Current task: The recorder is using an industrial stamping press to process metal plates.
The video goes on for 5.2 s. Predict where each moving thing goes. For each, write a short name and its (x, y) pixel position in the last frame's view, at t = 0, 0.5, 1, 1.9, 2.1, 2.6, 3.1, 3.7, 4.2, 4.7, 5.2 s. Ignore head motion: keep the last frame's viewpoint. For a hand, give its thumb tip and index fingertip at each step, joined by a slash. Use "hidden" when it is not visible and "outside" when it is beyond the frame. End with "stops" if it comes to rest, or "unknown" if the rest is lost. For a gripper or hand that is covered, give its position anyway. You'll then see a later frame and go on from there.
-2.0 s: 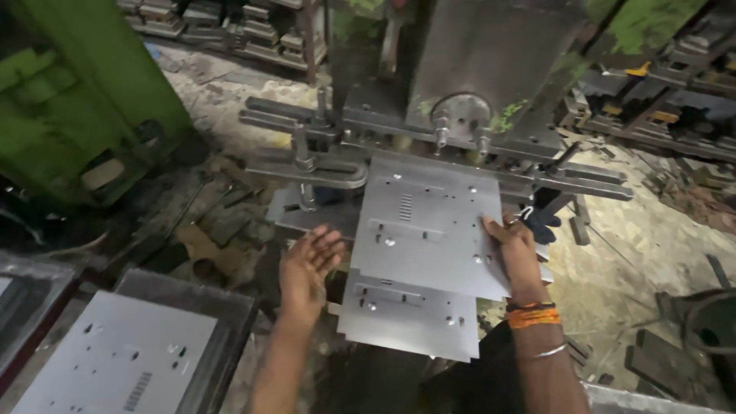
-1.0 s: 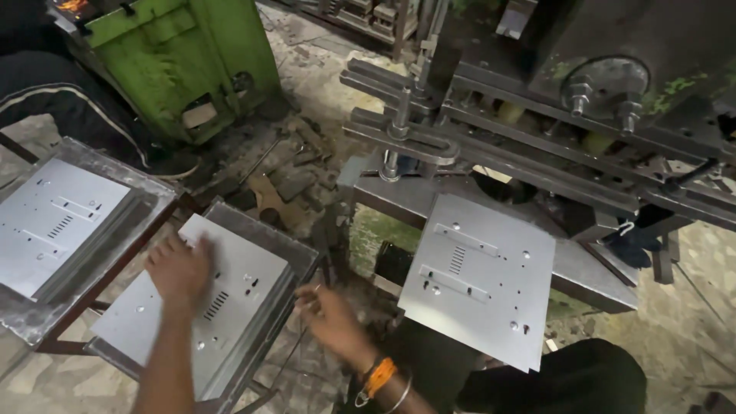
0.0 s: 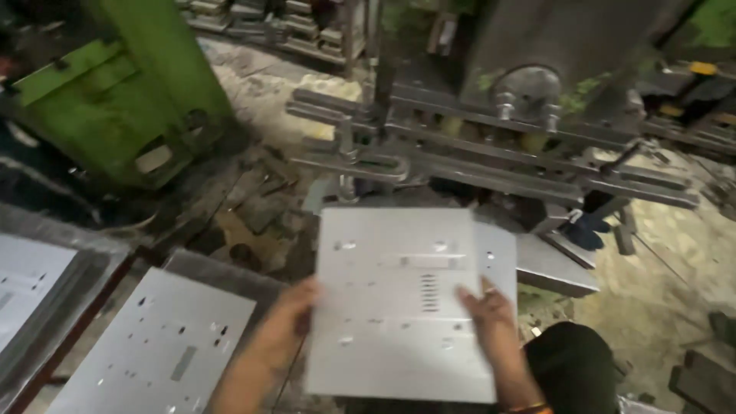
perforated grey metal plate: (400, 301) (504, 225) (500, 217) (515, 283) (555, 305) (522, 277) (529, 224) (503, 222) (481, 230) (469, 330) (469, 330)
perforated grey metal plate: (159, 347) (159, 347) (159, 347) (159, 347) (159, 347) (159, 347) (159, 347) (159, 347) (159, 347) (156, 360) (146, 376)
left hand: (314, 292)/(328, 280) (441, 208)/(437, 200) (432, 198)/(432, 193) (391, 241)/(443, 243) (403, 247)/(475, 263) (443, 266)/(454, 268) (457, 207)/(460, 212) (377, 218)/(389, 224) (174, 241)/(125, 253) (189, 265)/(144, 265) (224, 269)/(177, 268)
right hand: (464, 290)/(463, 293) (550, 228)/(545, 235) (540, 221)/(533, 225) (518, 250)/(517, 207) (477, 281)/(482, 206) (559, 271)/(559, 252) (566, 231)/(554, 222) (554, 225)/(547, 227) (543, 233)/(537, 227) (510, 285)/(511, 275) (252, 378)/(246, 381)

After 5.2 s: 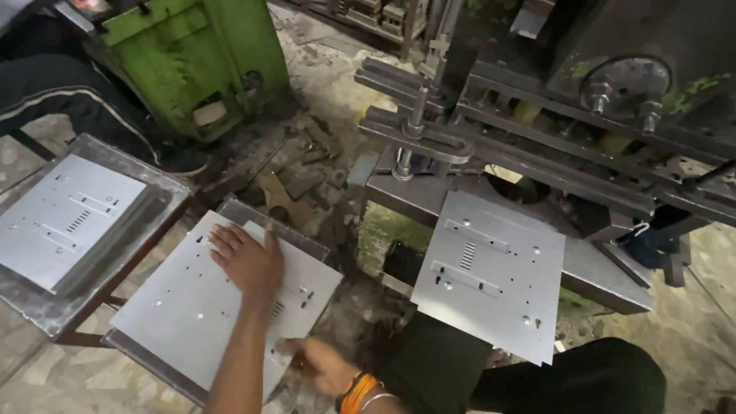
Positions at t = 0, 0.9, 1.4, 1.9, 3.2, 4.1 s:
perforated grey metal plate: (224, 308) (559, 256) (546, 224) (545, 228) (553, 230) (531, 230)
left hand: (270, 230)/(227, 223) (502, 242)/(499, 229) (495, 199)/(491, 199) (494, 200)/(488, 201) (512, 194)/(506, 200) (369, 214)/(376, 222)
right hand: (285, 338)/(278, 340) (625, 273)/(612, 257) (611, 240)/(601, 236) (597, 239)/(592, 242) (627, 253)/(619, 243) (609, 247)/(606, 245)

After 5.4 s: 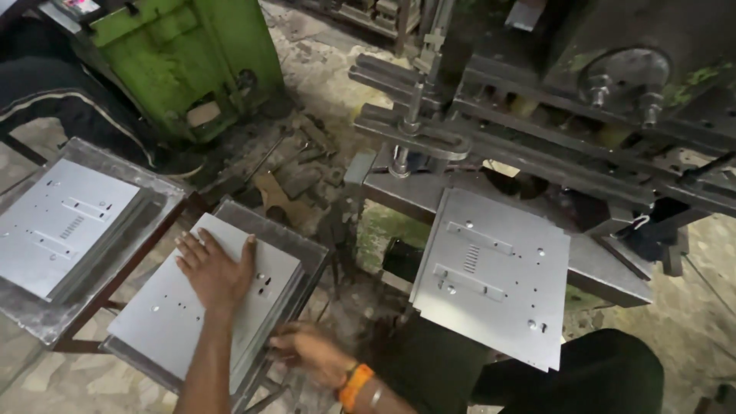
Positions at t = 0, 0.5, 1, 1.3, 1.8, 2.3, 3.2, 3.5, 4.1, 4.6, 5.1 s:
perforated grey metal plate: (202, 301) (198, 303) (194, 300) (188, 302) (198, 308) (222, 313) (219, 302) (211, 304) (240, 323) (222, 307) (221, 301)
left hand: (252, 238)/(198, 228) (255, 241)/(200, 229) (267, 246)/(215, 229) (254, 247)/(210, 229) (235, 239)/(186, 232) (245, 241)/(213, 237) (225, 210)/(209, 220) (222, 195)/(197, 189) (294, 264)/(262, 242) (246, 217)/(229, 233) (236, 216)/(218, 227)
right hand: (275, 337)/(275, 332) (264, 319)/(264, 306) (272, 324)/(279, 306) (280, 315)/(285, 294) (283, 307)/(286, 289) (288, 321)/(284, 316) (282, 308)/(284, 309) (283, 309)/(300, 319) (310, 331)/(304, 328) (296, 313)/(293, 310) (287, 304)/(286, 305)

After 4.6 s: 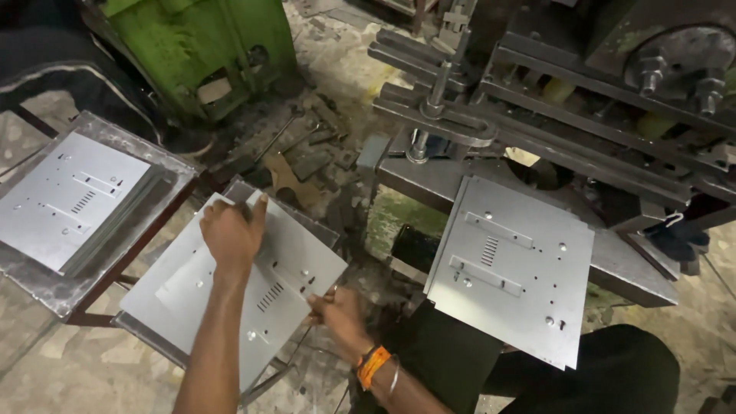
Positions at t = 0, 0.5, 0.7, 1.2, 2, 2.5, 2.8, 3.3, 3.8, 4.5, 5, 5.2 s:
perforated grey metal plate: (248, 290) (245, 282) (244, 286) (234, 272) (313, 264) (440, 249) (537, 243) (579, 211) (566, 205) (565, 213) (571, 317) (583, 296)
left hand: (264, 198)/(246, 214) (252, 196)/(234, 207) (254, 192)/(234, 200) (250, 172)/(229, 185) (282, 168)/(285, 180) (397, 208)/(399, 213) (500, 209)/(496, 201) (535, 179)/(527, 181) (519, 175)/(512, 174) (516, 175)/(508, 180) (509, 196)/(551, 228) (529, 262)/(527, 245)
right hand: (310, 297)/(307, 294) (301, 288)/(300, 289) (304, 294)/(305, 293) (295, 292)/(295, 292) (377, 270)/(375, 258) (521, 269)/(505, 256) (594, 283)/(583, 280) (649, 235)/(632, 220) (637, 230)/(621, 221) (637, 229)/(646, 220) (579, 264)/(596, 181) (561, 264)/(598, 184)

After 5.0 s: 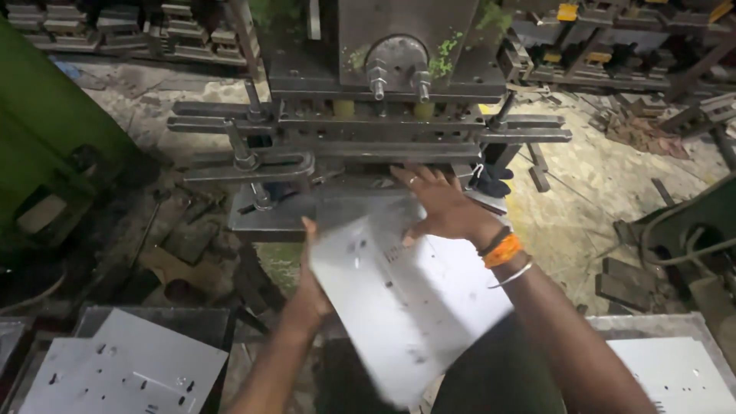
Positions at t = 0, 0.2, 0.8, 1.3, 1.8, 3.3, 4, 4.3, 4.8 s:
perforated grey metal plate: (408, 293) (421, 269) (401, 209) (386, 190) (380, 192) (376, 192) (363, 292) stops
perforated grey metal plate: (140, 368) (140, 368) (140, 368) (140, 368) (140, 368) (140, 368) (140, 368) outside (157, 413)
left hand: (315, 219)/(374, 224) (371, 260)/(374, 242) (339, 203)/(350, 194) (337, 174)/(335, 176) (334, 177)/(334, 176) (334, 178)/(331, 182) (230, 228)/(228, 222) (109, 307)/(68, 304) (157, 329)/(110, 336)
right hand: (405, 244)/(387, 172) (394, 250)/(389, 174) (446, 207)/(442, 186) (434, 177)/(432, 180) (432, 180)/(437, 188) (427, 182)/(421, 181) (404, 223)/(421, 196) (238, 364)/(234, 348) (207, 399)/(202, 377)

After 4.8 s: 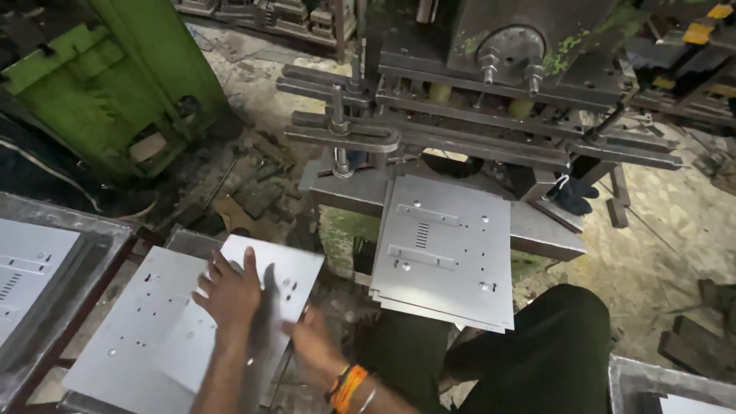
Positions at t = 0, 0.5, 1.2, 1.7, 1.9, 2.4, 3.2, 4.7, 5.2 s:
perforated grey metal plate: (239, 322) (437, 246) (478, 183) (472, 182) (474, 186) (471, 199) (506, 224) (481, 184) (457, 233)
left hand: (249, 253)/(210, 250) (372, 234)/(383, 229) (433, 164)/(429, 163) (426, 161)/(423, 158) (425, 160)/(422, 162) (412, 168)/(428, 185) (442, 232)/(445, 202) (422, 171)/(427, 162) (392, 216)/(383, 197)
right hand: (280, 324)/(278, 304) (507, 237)/(506, 226) (540, 186)/(544, 182) (530, 184)/(523, 179) (532, 183)/(524, 178) (508, 200)/(528, 198) (554, 214)/(578, 188) (531, 186)/(525, 178) (526, 237)/(554, 212)

